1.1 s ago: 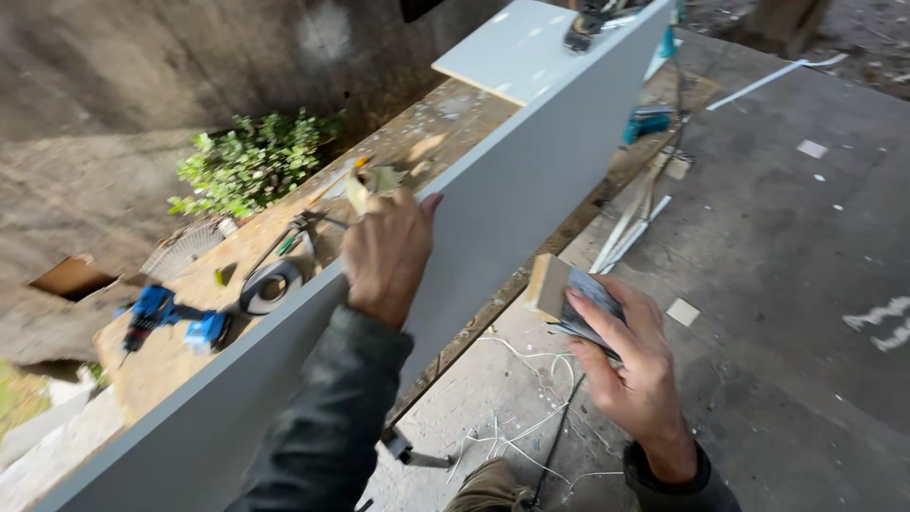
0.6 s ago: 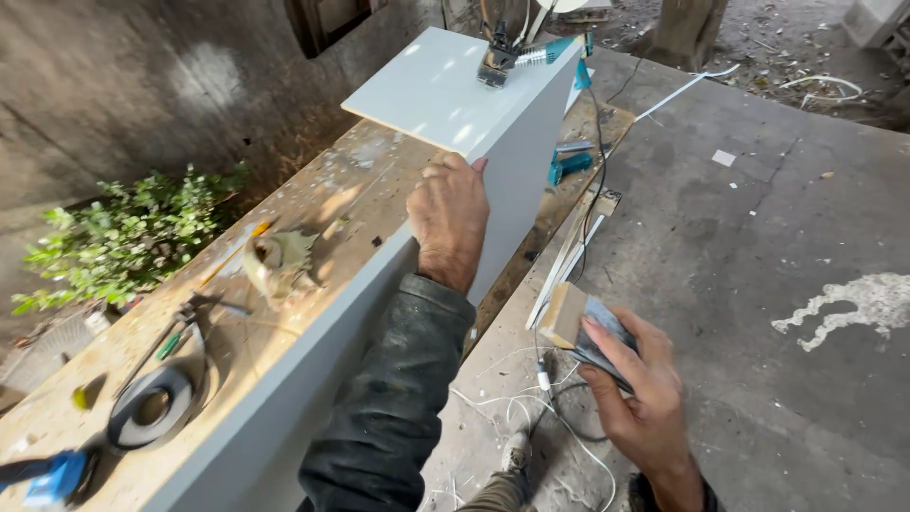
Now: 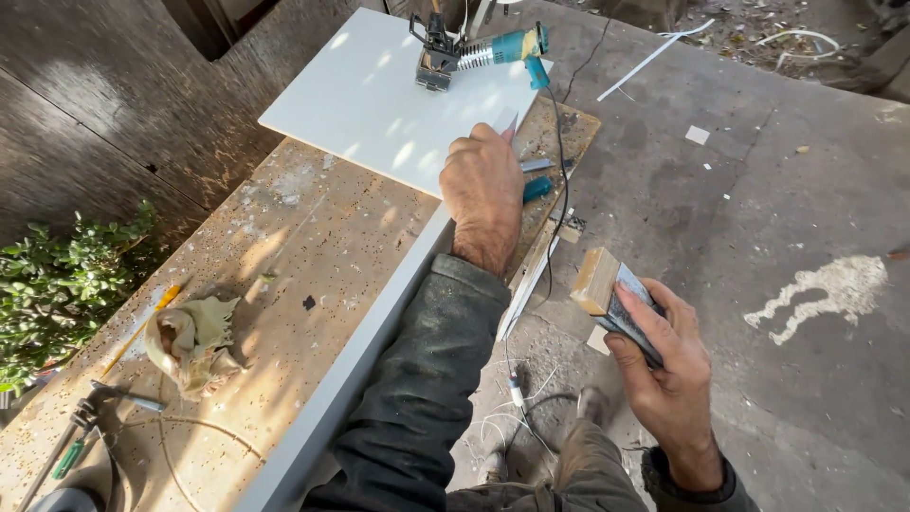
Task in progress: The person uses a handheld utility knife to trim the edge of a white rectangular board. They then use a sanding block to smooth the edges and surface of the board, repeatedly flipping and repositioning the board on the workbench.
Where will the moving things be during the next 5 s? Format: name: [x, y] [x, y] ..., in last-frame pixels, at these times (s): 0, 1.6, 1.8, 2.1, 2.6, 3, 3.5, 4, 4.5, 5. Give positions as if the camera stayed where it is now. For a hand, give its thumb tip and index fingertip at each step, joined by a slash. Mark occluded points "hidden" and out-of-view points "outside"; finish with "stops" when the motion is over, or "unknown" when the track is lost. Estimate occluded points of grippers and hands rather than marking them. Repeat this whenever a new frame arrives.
wooden sanding block with gray sandpaper: [614, 296] [340, 273] [340, 273] hidden hidden hidden hidden hidden hidden hidden
left hand: [509, 129]/[480, 156] [405, 197]/[393, 206] [424, 145]/[405, 141] unknown
right hand: [609, 337]/[625, 290] [433, 245]/[430, 262] [435, 251]/[433, 262] [369, 250]/[366, 257] [273, 440]/[263, 425] outside outside outside unknown

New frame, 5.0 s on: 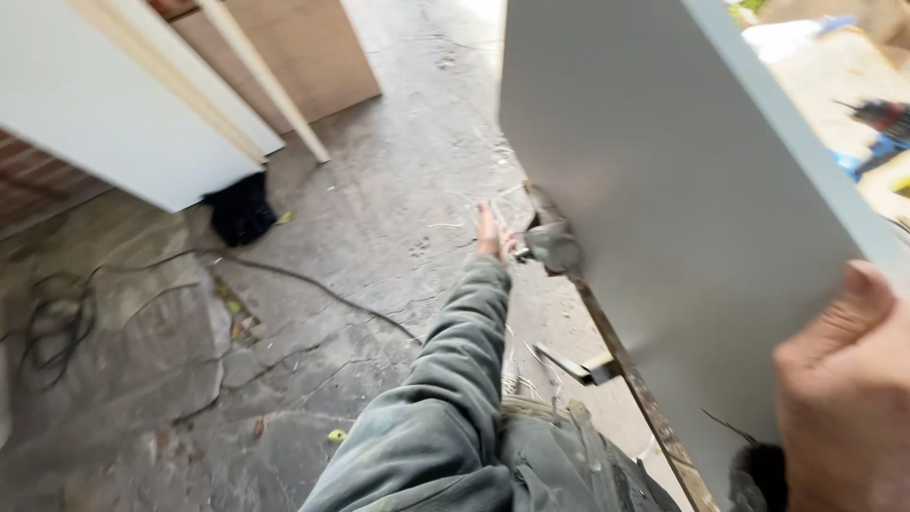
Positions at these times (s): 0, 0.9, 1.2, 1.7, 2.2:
long white rectangular board: [682, 228] [694, 292] [688, 324] [735, 349] [769, 416]
left hand: [479, 202]/[507, 212] [603, 289]/[615, 316] [685, 278]/[702, 302] [684, 314]/[723, 319] [602, 400]/[663, 380]
right hand: [861, 325]/[858, 329] outside outside outside outside

